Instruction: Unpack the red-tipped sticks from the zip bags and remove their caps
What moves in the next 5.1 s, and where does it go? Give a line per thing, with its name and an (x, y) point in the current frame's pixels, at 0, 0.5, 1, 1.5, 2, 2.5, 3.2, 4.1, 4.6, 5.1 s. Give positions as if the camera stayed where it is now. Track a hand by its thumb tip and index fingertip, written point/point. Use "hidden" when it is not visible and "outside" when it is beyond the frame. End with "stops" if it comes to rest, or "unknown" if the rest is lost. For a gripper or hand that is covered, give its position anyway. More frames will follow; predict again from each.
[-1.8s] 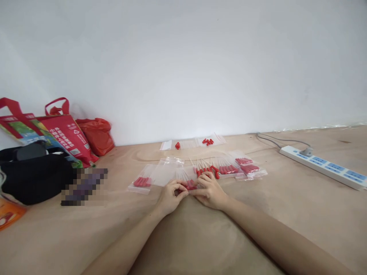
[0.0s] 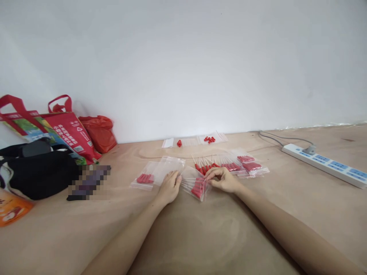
clear zip bag: (192, 185) (194, 194) (193, 195) (193, 194) (192, 194) (192, 194) (193, 193) (193, 194) (194, 196) (194, 197)
bunch of red-tipped sticks: hidden hidden hidden (201, 192) (202, 187) (204, 188) (220, 169) (190, 169) stops
bunch of red-tipped sticks: hidden hidden hidden hidden hidden hidden (195, 188) (195, 189) (197, 192) (200, 196)
left hand: (180, 178)/(182, 173) (194, 205)/(199, 185) (192, 205)/(196, 187) (191, 203)/(195, 187) (191, 202)/(194, 186) (190, 201)/(194, 186) (189, 201)/(193, 186) (190, 203)/(194, 189) (190, 200)/(194, 187) (191, 211)/(195, 190)
right hand: (208, 182)/(207, 184) (207, 187)/(204, 187) (205, 204)/(200, 191) (205, 203)/(204, 191) (206, 196)/(206, 188) (207, 195)/(206, 192) (225, 171)/(222, 168) (189, 176)/(189, 174) (206, 191)/(206, 190) (204, 199)/(207, 194)

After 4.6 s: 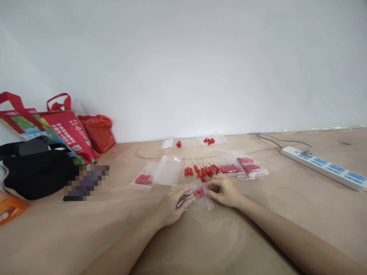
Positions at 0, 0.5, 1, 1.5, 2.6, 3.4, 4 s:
clear zip bag: (194, 197) (194, 198) (195, 199) (192, 201) (169, 172) stops
clear zip bag: (146, 176) (146, 176) (146, 176) (146, 176) (146, 176) (140, 196) (196, 216)
bunch of red-tipped sticks: (197, 193) (200, 197) (220, 174) (199, 159) (197, 167) stops
left hand: (190, 201)/(194, 188) (191, 213)/(194, 191) (189, 219)/(197, 200) (182, 193)/(181, 183) (164, 176)/(165, 173) (135, 191)/(130, 193) (192, 223)/(197, 206)
right hand: (206, 193)/(206, 191) (204, 201)/(207, 195) (225, 174)/(224, 171) (198, 161)/(195, 158) (213, 191)/(205, 190) (211, 191)/(203, 190) (215, 192)/(209, 188)

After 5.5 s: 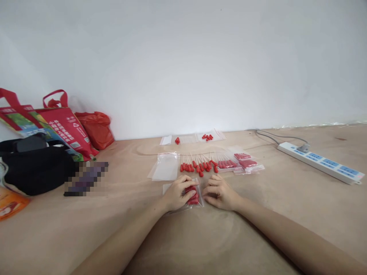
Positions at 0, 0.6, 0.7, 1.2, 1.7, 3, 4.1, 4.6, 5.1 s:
bunch of red-tipped sticks: hidden hidden hidden hidden hidden (193, 192) (200, 190) (206, 185) (209, 154)
left hand: (194, 191)/(200, 186) (196, 189)/(202, 191) (197, 190)/(201, 191) (197, 190)/(198, 194) (191, 185)/(195, 189) (190, 201)/(193, 188) (189, 200)/(193, 189) (187, 199)/(191, 189) (187, 202)/(190, 188)
right hand: (205, 197)/(203, 197) (206, 193)/(207, 197) (207, 193)/(208, 197) (204, 192)/(204, 197) (204, 192)/(204, 197) (197, 206)/(193, 189) (202, 197)/(201, 193) (205, 188)/(205, 185) (207, 156)/(209, 155)

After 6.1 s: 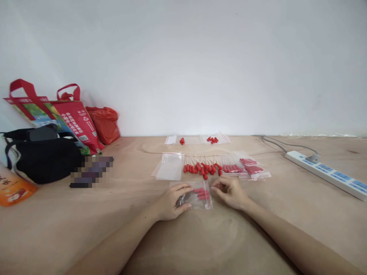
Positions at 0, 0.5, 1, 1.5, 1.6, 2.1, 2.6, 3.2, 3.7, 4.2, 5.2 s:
clear zip bag: (194, 196) (192, 196) (194, 196) (195, 196) (195, 196) (190, 201) (186, 198) (166, 167) (164, 169) (161, 168) (155, 177)
clear zip bag: (230, 164) (230, 164) (230, 164) (230, 164) (230, 164) (230, 164) (230, 164) (230, 164) (230, 164) (232, 164) (193, 206)
bunch of red-tipped sticks: (200, 195) (201, 195) (212, 195) (217, 192) (221, 188) (229, 158) (209, 163) (210, 165) stops
left hand: (189, 207)/(195, 190) (190, 206)/(195, 190) (190, 212)/(196, 190) (191, 212)/(196, 191) (191, 212)/(196, 191) (183, 191)/(184, 189) (179, 187)/(175, 190) (161, 165)/(158, 157) (173, 171)/(172, 163) (170, 168)/(171, 162) (185, 181)/(187, 178)
right hand: (212, 186)/(212, 188) (204, 202)/(198, 189) (215, 201)/(211, 195) (220, 199)/(217, 195) (222, 194)/(219, 190) (228, 161)/(228, 157) (206, 164)/(205, 162) (204, 168)/(207, 163) (209, 165)/(209, 163) (229, 174)/(226, 170) (206, 187)/(202, 190)

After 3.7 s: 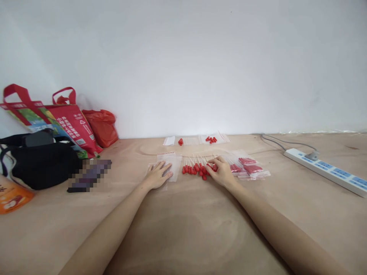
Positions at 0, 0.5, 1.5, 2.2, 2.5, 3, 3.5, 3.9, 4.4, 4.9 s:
clear zip bag: (163, 171) (159, 170) (153, 179) stops
clear zip bag: (232, 164) (230, 165) (189, 211) (186, 228) (187, 227) (188, 226) (186, 225) (187, 225) (186, 225) (190, 222)
left hand: (171, 172)/(171, 164) (169, 169)/(169, 164) (183, 183)/(186, 180) (198, 197)/(205, 197) (200, 198)/(203, 200) (199, 197)/(200, 202) (195, 194)/(198, 199) (196, 196)/(200, 200) (198, 201)/(197, 207) (197, 210)/(200, 195)
right hand: (208, 166)/(208, 163) (228, 175)/(226, 170) (205, 188)/(201, 191) (200, 211)/(201, 189) (200, 212)/(203, 190) (201, 202)/(202, 192) (206, 204)/(199, 202) (205, 202)/(201, 204) (205, 204)/(205, 208) (211, 205)/(207, 209)

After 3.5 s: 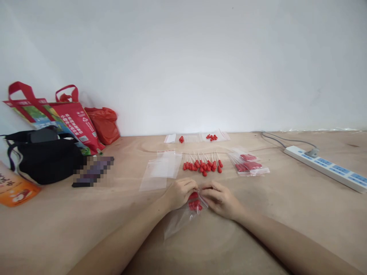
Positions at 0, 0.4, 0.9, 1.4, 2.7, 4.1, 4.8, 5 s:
clear zip bag: (186, 213) (187, 214) (186, 215) (189, 212) (197, 196) (198, 196) (201, 194) (201, 194)
bunch of red-tipped sticks: hidden hidden hidden hidden (203, 192) (209, 191) (234, 165) (236, 158)
single red-tipped stick: hidden hidden hidden hidden hidden (212, 194) (240, 195) (240, 195)
left hand: (195, 189)/(198, 194) (196, 190)/(200, 195) (198, 196)/(197, 201) (197, 203)/(200, 189) (196, 200)/(201, 188) (196, 199)/(200, 189) (195, 199)/(200, 188) (195, 198)/(199, 185)
right hand: (206, 198)/(198, 196) (205, 196)/(201, 198) (205, 198)/(205, 202) (211, 200)/(207, 203) (208, 208)/(203, 189) (209, 203)/(210, 195) (240, 166)/(241, 165) (240, 159)/(243, 159)

